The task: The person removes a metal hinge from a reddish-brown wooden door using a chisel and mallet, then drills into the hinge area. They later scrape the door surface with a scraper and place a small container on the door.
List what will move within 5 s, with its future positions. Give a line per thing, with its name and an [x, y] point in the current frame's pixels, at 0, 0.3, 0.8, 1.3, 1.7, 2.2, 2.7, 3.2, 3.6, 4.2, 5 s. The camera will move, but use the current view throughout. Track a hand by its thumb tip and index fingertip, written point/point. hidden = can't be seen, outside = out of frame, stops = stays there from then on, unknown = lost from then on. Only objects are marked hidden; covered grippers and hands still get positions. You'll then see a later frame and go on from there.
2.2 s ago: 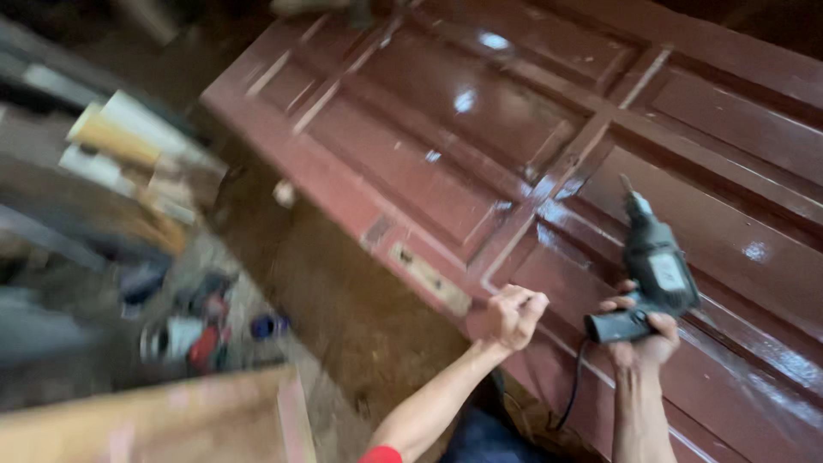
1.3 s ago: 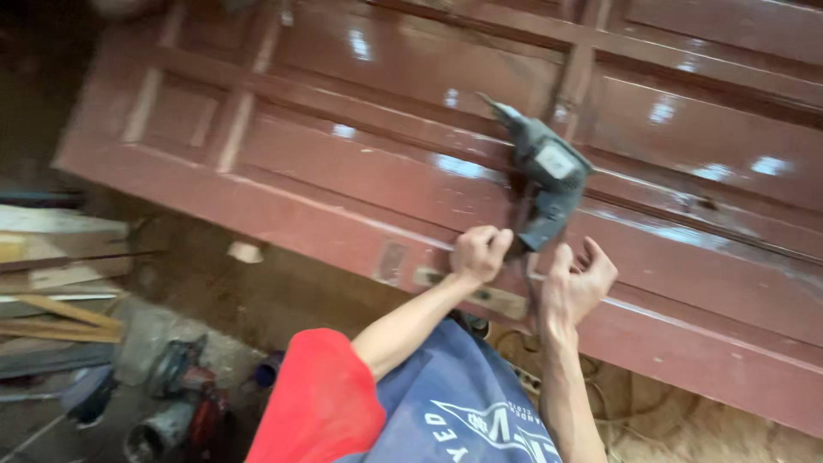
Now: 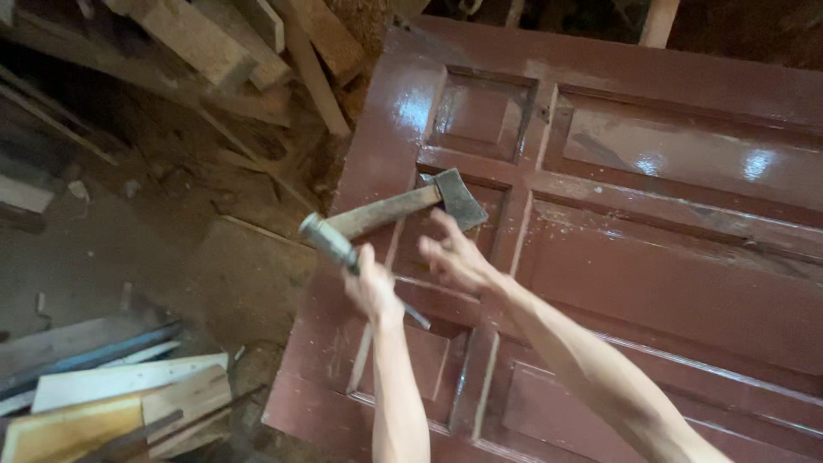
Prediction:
wooden-handled hatchet: [414, 203] [431, 209] outside outside outside outside outside outside outside outside outside
flathead screwdriver with green-black handle: [359, 268] [403, 332] outside outside outside outside outside outside outside outside outside
left hand: [366, 241]/[366, 249] [416, 312]/[414, 319] [519, 437]/[499, 427] outside outside outside outside outside outside outside outside
right hand: [422, 249]/[434, 216] [411, 181]/[424, 186] outside/[609, 398] outside outside outside outside outside outside outside outside

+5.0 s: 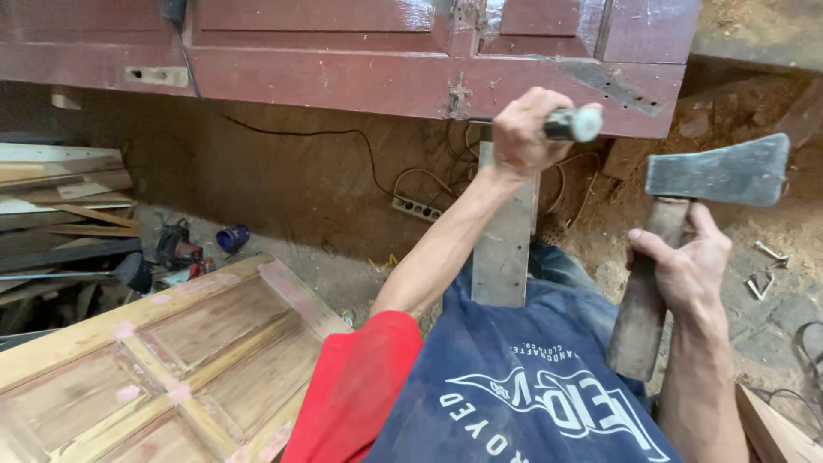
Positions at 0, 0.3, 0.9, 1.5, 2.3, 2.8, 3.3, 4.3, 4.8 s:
wooden-handled hatchet: [664, 238] [687, 236] [735, 258] [647, 214] [646, 213] [614, 222] [707, 265] [675, 181] [642, 190]
flathead screwdriver with green-black handle: [534, 123] [591, 148] [574, 118] [561, 121] [559, 122] [541, 141] [575, 113] [559, 104] [539, 120]
left hand: [583, 115]/[565, 113] [642, 150]/[628, 142] [619, 111]/[613, 105] [605, 116]/[603, 112] [627, 136]/[603, 110] [594, 147]/[589, 139] [633, 117]/[622, 104] [596, 97]/[593, 96] [578, 132]/[577, 121]
right hand: [636, 229]/[655, 210] [667, 216]/[688, 198] [750, 197]/[739, 210] [634, 186]/[652, 168] [644, 188]/[658, 182] [592, 230]/[602, 201] [702, 243]/[715, 241] [654, 151]/[675, 150] [621, 168]/[642, 156]

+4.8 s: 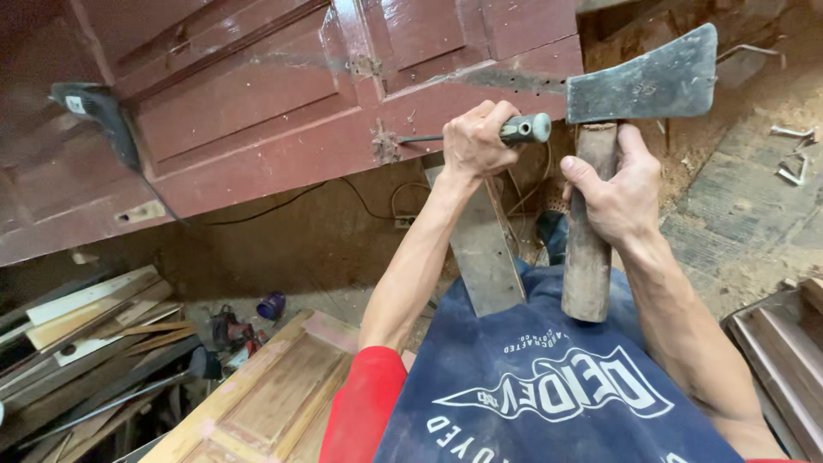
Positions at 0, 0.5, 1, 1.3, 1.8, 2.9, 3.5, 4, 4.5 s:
wooden-handled hatchet: [595, 174] [597, 196] [599, 227] [580, 223] [590, 231] [640, 233] [602, 225] [559, 191] [593, 170]
flathead screwdriver with green-black handle: [478, 134] [501, 130] [505, 135] [508, 122] [497, 128] [454, 150] [506, 111] [480, 103] [487, 99]
left hand: [521, 130]/[514, 123] [542, 128]/[534, 120] [542, 137]/[541, 128] [550, 125]/[544, 118] [546, 136]/[533, 121] [505, 154]/[485, 156] [542, 113]/[543, 103] [519, 91]/[513, 85] [515, 92]/[516, 81]
right hand: [566, 161]/[584, 140] [574, 179]/[604, 158] [586, 207]/[604, 190] [572, 206]/[594, 184] [580, 209]/[601, 197] [633, 211]/[646, 210] [594, 204]/[609, 201] [547, 160]/[562, 147] [558, 146]/[577, 134]

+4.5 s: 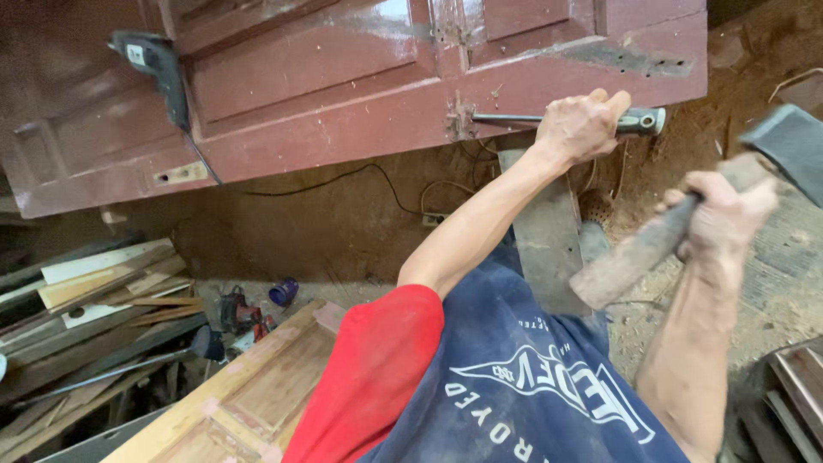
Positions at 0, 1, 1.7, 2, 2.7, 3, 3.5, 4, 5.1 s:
wooden-handled hatchet: [705, 208] [709, 232] [747, 263] [745, 259] [699, 257] [704, 259] [680, 288] [667, 326] [580, 351]
flathead screwdriver with green-black handle: [576, 121] [606, 150] [614, 145] [608, 139] [606, 142] [565, 169] [560, 206] [548, 207] [556, 176]
left hand: [609, 117]/[612, 106] [648, 158]/[649, 144] [656, 144]/[662, 135] [648, 138]/[652, 130] [643, 150]/[650, 137] [604, 185]/[600, 176] [578, 237]/[589, 226] [562, 242]/[573, 229] [554, 208]/[576, 202]
right hand: [667, 180]/[687, 168] [692, 212]/[712, 204] [728, 222]/[736, 227] [726, 229]/[756, 216] [683, 232]/[708, 224] [691, 237]/[713, 233] [668, 256]/[687, 257] [657, 298]/[677, 298] [583, 312]/[587, 324]

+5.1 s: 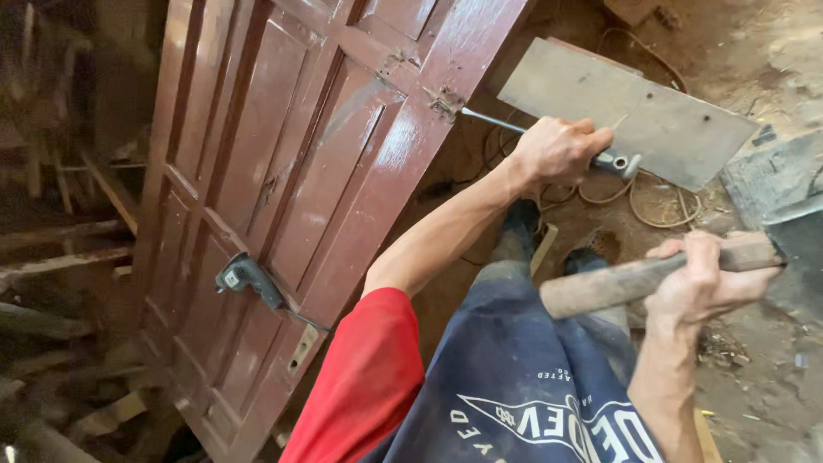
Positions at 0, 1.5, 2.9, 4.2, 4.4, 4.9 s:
wooden-handled hatchet: [701, 264] [664, 270] [670, 274] [672, 323] [650, 306] [644, 282]
flathead screwdriver with green-black handle: [556, 141] [564, 180] [557, 174] [544, 227] [562, 201] [563, 178]
left hand: [580, 164]/[591, 144] [593, 213]/[601, 192] [578, 188]/[589, 174] [551, 267]/[568, 246] [578, 240]/[595, 228] [580, 205]/[602, 185]
right hand: [667, 227]/[685, 234] [647, 248]/[661, 245] [674, 244]/[700, 238] [670, 302]/[671, 314] [647, 287]/[655, 290] [641, 259]/[655, 255]

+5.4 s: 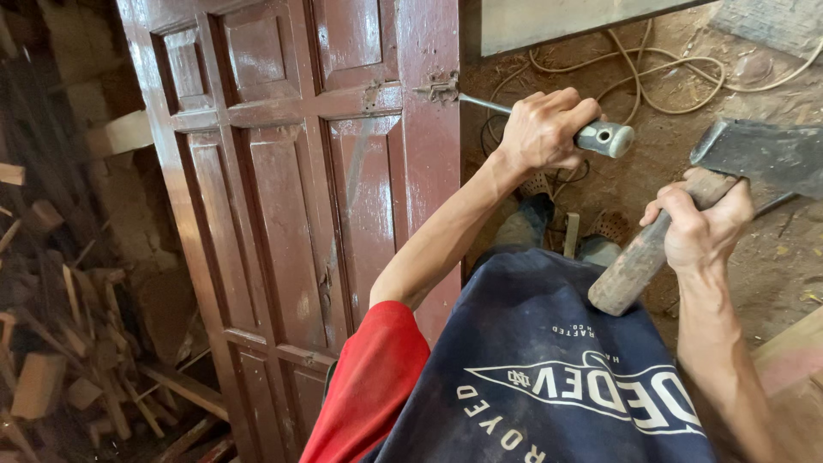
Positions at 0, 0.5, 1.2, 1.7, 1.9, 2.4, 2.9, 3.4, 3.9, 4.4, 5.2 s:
wooden-handled hatchet: [688, 208] [648, 219] [628, 235] [662, 276] [636, 283] [342, 177] [284, 151] stops
flathead screwdriver with green-black handle: [547, 122] [553, 122] [559, 111] [485, 145] [361, 223] [237, 248] [273, 175] [344, 16] [336, 24] [280, 80] outside
left hand: [577, 137]/[591, 116] [585, 131]/[589, 117] [600, 139]/[602, 127] [526, 159]/[512, 150] [390, 195]/[377, 203] [234, 223]/[238, 234] [303, 175]/[250, 160] [371, 107]/[325, 99] [378, 115]/[339, 94] [375, 105]/[336, 86] [371, 111]/[334, 91]
right hand: [670, 195]/[687, 185] [636, 203]/[645, 198] [629, 222]/[644, 219] [649, 253]/[671, 246] [619, 253]/[635, 246] [313, 191]/[320, 165] [262, 138]/[270, 151] [373, 30]/outside [346, 12]/outside [268, 82]/[275, 43] outside

